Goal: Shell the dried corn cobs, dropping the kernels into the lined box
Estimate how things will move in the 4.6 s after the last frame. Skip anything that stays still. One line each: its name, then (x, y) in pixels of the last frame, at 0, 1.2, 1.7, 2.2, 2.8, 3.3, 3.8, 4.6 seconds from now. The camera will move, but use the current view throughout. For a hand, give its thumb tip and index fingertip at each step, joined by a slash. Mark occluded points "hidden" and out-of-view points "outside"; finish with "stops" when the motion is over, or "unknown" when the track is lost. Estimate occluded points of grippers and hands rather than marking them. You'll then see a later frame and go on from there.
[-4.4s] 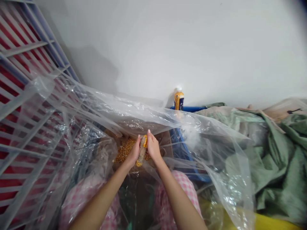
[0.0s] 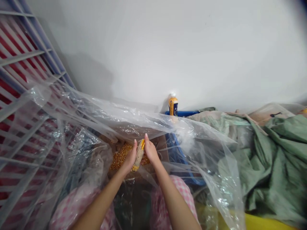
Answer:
partly shelled corn cob: (139, 155) (135, 159) (133, 160) (138, 156) (136, 156) stops
left hand: (138, 141)/(145, 152) (135, 141)/(141, 145) (133, 142)/(140, 144) (140, 143)/(143, 144) (134, 141)/(141, 149) (136, 140)/(139, 150) unknown
right hand: (145, 136)/(142, 147) (138, 141)/(138, 149) (136, 141)/(136, 149) (143, 137)/(140, 146) (141, 138)/(141, 147) (142, 138)/(140, 147) stops

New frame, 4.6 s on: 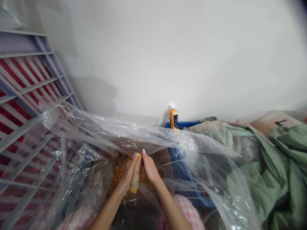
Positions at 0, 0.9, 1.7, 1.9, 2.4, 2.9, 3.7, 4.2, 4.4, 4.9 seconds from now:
partly shelled corn cob: (136, 173) (139, 173) (138, 173) (139, 172) (136, 175) (137, 171) (135, 170) (134, 169) (132, 164) (131, 155)
left hand: (139, 155)/(143, 158) (140, 157)/(143, 157) (137, 154)/(142, 155) (136, 156)/(141, 154) (135, 154)/(142, 156) (136, 153)/(142, 154) (132, 150)/(141, 153) (132, 150)/(140, 153) (126, 149)/(136, 152) (126, 151)/(129, 148)
right hand: (143, 151)/(139, 162) (147, 149)/(141, 160) (145, 150)/(139, 161) (144, 150)/(141, 161) (137, 154)/(137, 162) (141, 149)/(139, 159) (139, 149)/(136, 157) (140, 149)/(135, 156) (145, 146)/(140, 151) (132, 165)/(131, 161)

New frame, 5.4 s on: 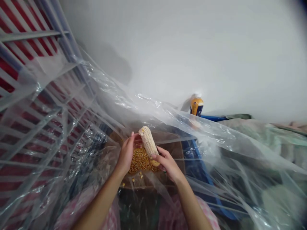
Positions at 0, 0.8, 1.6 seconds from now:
left hand: (135, 133)/(141, 136) (137, 136)/(143, 137) (138, 138)/(144, 138)
right hand: (152, 156)/(148, 151) (152, 153)/(152, 144) (154, 153)/(153, 144)

